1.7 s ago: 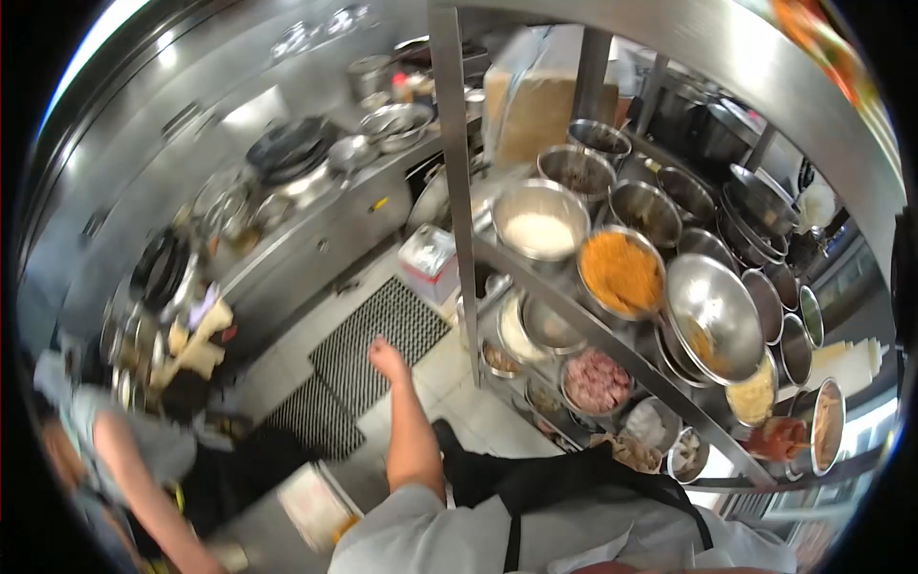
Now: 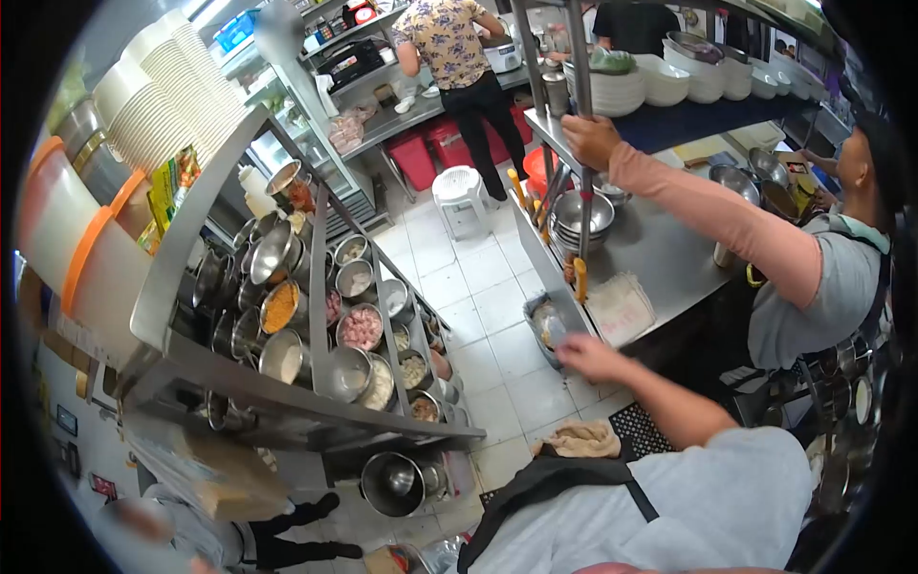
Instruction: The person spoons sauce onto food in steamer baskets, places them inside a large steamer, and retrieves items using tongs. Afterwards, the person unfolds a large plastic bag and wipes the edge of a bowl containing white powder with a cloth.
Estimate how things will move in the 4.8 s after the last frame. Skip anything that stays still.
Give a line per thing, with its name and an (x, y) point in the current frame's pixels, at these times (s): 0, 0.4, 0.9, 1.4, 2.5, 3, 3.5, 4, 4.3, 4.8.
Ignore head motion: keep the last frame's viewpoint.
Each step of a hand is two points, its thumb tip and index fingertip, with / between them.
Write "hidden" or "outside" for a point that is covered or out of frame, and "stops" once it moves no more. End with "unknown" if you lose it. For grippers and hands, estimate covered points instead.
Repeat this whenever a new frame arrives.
white roll of plastic bags: hidden (528, 422) (507, 417) (476, 453) (442, 469) (427, 455) (431, 487) (458, 455) (450, 456) (420, 482)
large translucent plastic bag: hidden hidden hidden (494, 418) (476, 458) (490, 460) (462, 456) (518, 469) (505, 470) (480, 469)

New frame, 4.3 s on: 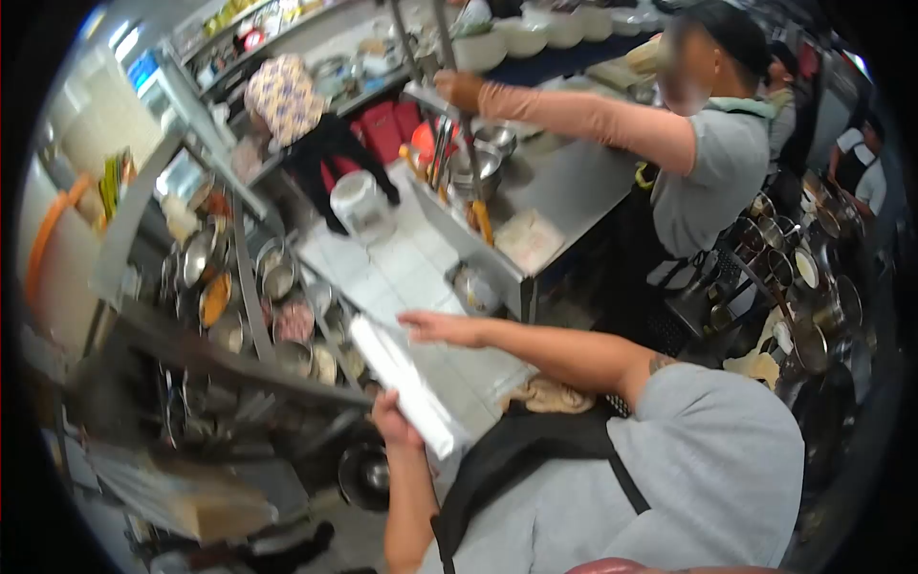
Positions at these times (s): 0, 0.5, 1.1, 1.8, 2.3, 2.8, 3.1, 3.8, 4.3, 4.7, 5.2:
white roll of plastic bags: (404, 385) (385, 422) (393, 416) (392, 414) (342, 427) (285, 550) hidden hidden hidden hidden hidden
large translucent plastic bag: (462, 384) (435, 380) (430, 364) (457, 336) (447, 362) (491, 371) (514, 375) (549, 381) (484, 369) (421, 316) (362, 262)
left hand: (390, 396)/(403, 364) (363, 432)/(388, 399) (389, 437)/(400, 403) (391, 421)/(401, 400) (362, 433)/(356, 426) (280, 570)/(272, 551) unknown
right hand: (412, 337)/(401, 327) (395, 343)/(397, 330) (409, 302)/(402, 279) (459, 248)/(465, 228) (486, 329)/(491, 328) (579, 375)/(587, 371) (543, 358)/(551, 353) (553, 368)/(562, 367) (495, 350)/(507, 347) (428, 288)/(436, 293) (355, 235)/(358, 237)

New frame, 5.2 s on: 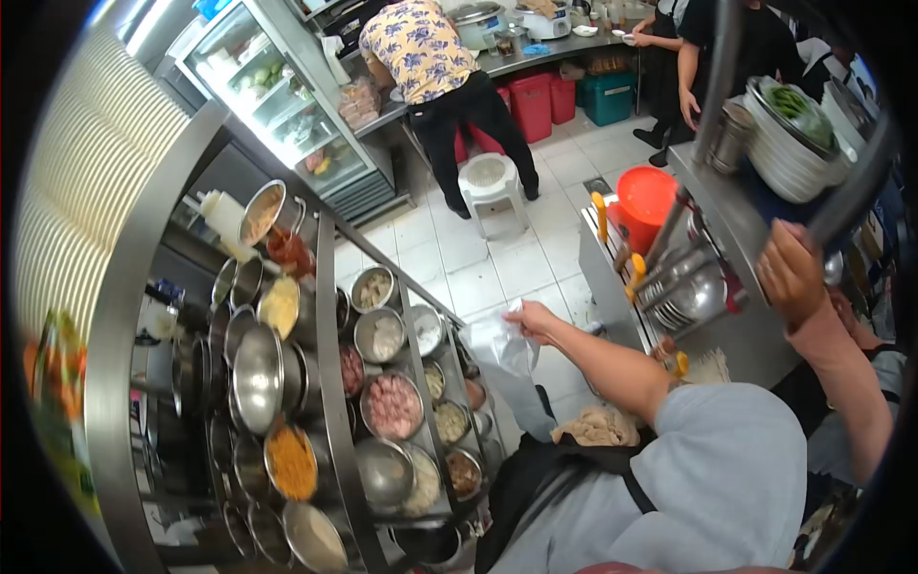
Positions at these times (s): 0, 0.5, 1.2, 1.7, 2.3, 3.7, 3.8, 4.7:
large translucent plastic bag: (505, 359) (455, 260) (401, 189) (367, 180) (316, 183) (305, 158) (299, 156) (278, 165)
left hand: (250, 494)/(235, 483) (402, 374)/(400, 374) (392, 220)/(395, 216) (339, 192)/(341, 196) (304, 193)/(309, 193) (294, 164)/(300, 157) (292, 160)/(298, 154) (270, 177)/(275, 178)
right hand: (504, 316)/(506, 317) (456, 274)/(461, 277) (397, 163)/(395, 169) (377, 162)/(383, 160) (320, 173)/(322, 175) (328, 158)/(333, 156) (311, 153)/(314, 149) (270, 184)/(273, 169)

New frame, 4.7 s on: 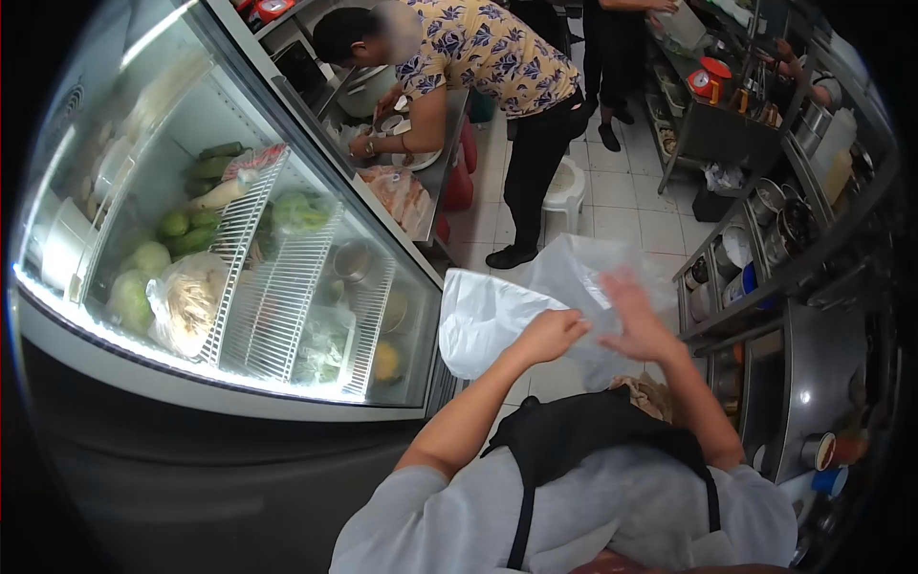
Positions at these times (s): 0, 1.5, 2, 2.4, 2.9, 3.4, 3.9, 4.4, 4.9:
large translucent plastic bag: (538, 309) (591, 464) (609, 512) (656, 519) (638, 530) (614, 499) (572, 472) (600, 517) (593, 459)
left hand: (586, 326)/(571, 329) (512, 516)/(522, 505) (604, 493)/(603, 480) (664, 527)/(653, 517) (645, 505)/(638, 482) (567, 469)/(550, 463) (379, 434)/(392, 422) (618, 521)/(616, 507) (472, 445)/(461, 443)
right hand: (612, 326)/(613, 278) (644, 433)/(650, 427) (633, 502)/(654, 492) (692, 488)/(694, 470) (671, 484)/(665, 471) (725, 404)/(713, 399) (705, 448)/(706, 431) (630, 451)/(628, 425) (655, 405)/(659, 396)

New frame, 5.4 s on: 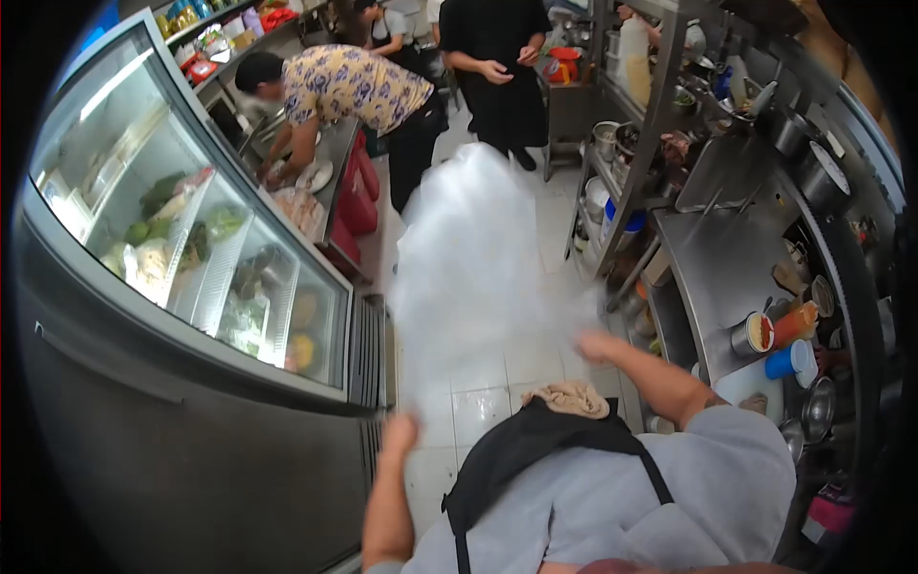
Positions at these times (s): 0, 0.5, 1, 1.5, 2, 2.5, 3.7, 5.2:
large translucent plastic bag: (473, 273) (373, 310) (461, 428) (453, 384) (529, 378) (600, 288) (551, 349) (562, 316)
left hand: (410, 421)/(407, 408) (255, 377)/(237, 368) (401, 467)/(404, 468) (446, 489)/(441, 488) (558, 332)/(554, 327) (537, 222)/(530, 213) (489, 348)/(492, 350) (554, 301)/(549, 298)
right hand: (578, 344)/(575, 338) (518, 224)/(513, 212) (581, 376)/(582, 371) (616, 418)/(613, 411) (566, 353)/(552, 319) (656, 237)/(654, 225) (610, 330)/(610, 326) (619, 282)/(618, 271)

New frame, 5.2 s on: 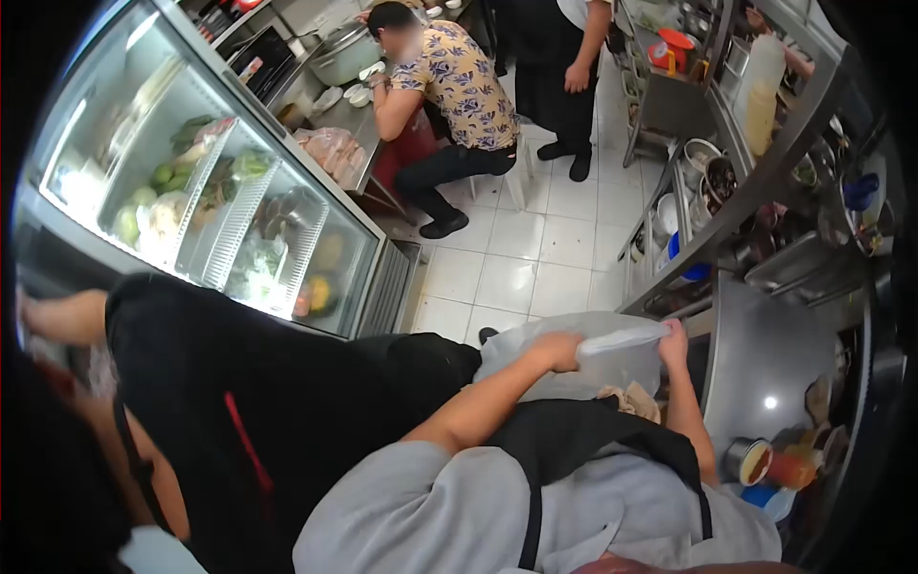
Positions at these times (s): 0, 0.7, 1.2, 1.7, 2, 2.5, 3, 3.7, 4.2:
large translucent plastic bag: (581, 359) (608, 363) (527, 420) (480, 396) (472, 335) (489, 340) (460, 406) (486, 329) (450, 414)
left hand: (575, 349)/(572, 340) (520, 396)/(515, 393) (400, 450)/(404, 448) (371, 384)/(366, 385) (353, 275)/(351, 270) (359, 381)/(363, 372) (384, 344)/(384, 332) (345, 363)/(349, 363) (315, 355)/(321, 354)
right hand: (655, 338)/(659, 325) (685, 323)/(679, 317) (642, 353)/(637, 350) (627, 347)/(623, 346) (644, 317)/(654, 317) (552, 477)/(557, 465) (594, 417)/(595, 412) (571, 467)/(577, 452) (598, 503)/(598, 492)

